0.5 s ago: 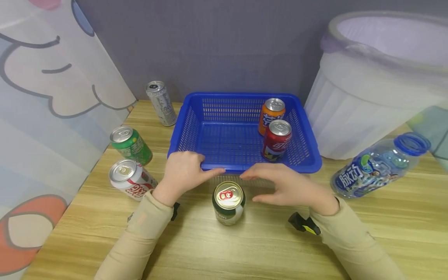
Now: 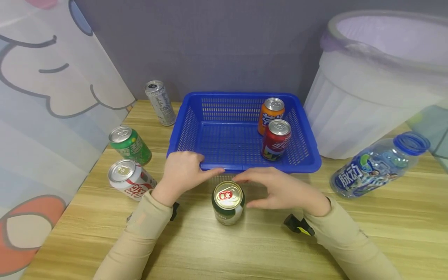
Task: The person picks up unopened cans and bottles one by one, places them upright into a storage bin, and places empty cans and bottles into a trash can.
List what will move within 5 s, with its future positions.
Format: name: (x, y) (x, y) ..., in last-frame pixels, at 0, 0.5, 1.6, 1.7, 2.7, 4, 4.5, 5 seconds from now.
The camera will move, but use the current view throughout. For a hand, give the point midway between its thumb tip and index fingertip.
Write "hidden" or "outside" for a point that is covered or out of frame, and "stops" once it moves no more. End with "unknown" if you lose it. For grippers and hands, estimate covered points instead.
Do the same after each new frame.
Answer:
green and white beer can with gold top: (227, 203) (227, 203) (227, 204) (228, 204) (227, 204) (229, 205) (232, 204) (237, 201)
right hand: (239, 197) (233, 199) (223, 206) (223, 207) (221, 211) (221, 210) (223, 208) (228, 204)

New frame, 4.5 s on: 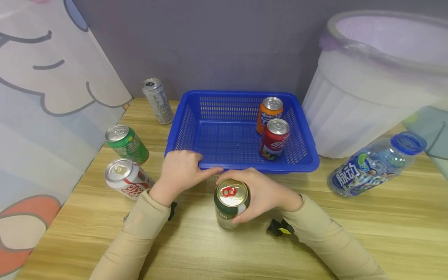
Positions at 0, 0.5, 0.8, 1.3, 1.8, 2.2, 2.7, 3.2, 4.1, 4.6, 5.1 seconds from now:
green and white beer can with gold top: (231, 204) (237, 201) (244, 195) (257, 183) (267, 171) (272, 160) (273, 151) (273, 142) (261, 144) (260, 145) (261, 139)
right hand: (222, 207) (227, 203) (235, 196) (250, 183) (262, 168) (269, 156) (273, 145) (277, 136) (261, 140) (258, 142) (259, 133)

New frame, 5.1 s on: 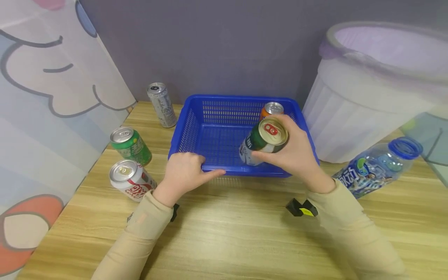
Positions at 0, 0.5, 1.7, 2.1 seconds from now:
green and white beer can with gold top: (263, 142) (260, 134) (248, 105) (245, 104)
right hand: (261, 136) (256, 127) (243, 92) (241, 90)

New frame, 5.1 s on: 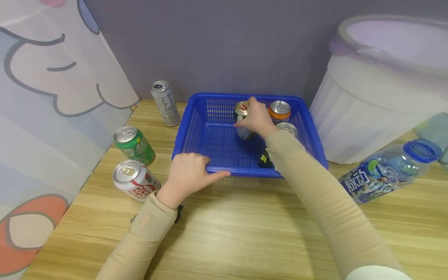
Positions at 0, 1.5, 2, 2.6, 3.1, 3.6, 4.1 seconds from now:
right hand: (242, 112) (243, 108) (242, 103) (242, 108) (245, 125) (256, 147) (273, 165)

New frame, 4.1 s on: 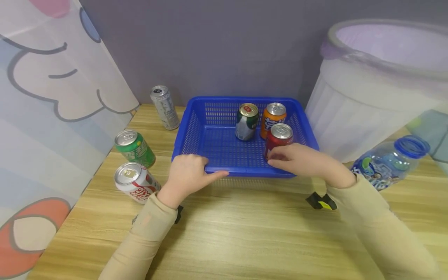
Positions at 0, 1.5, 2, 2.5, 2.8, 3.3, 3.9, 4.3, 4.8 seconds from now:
right hand: (270, 163) (284, 169) stops

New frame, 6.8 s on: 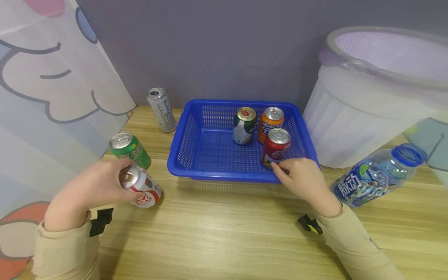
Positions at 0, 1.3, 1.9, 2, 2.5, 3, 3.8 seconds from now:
white and red Coca-Cola can: (141, 187) (180, 201) (198, 200) (202, 199) (217, 199) (223, 197) (223, 159)
left hand: (133, 188) (177, 207) (197, 206) (201, 205) (216, 206) (221, 200) (216, 156)

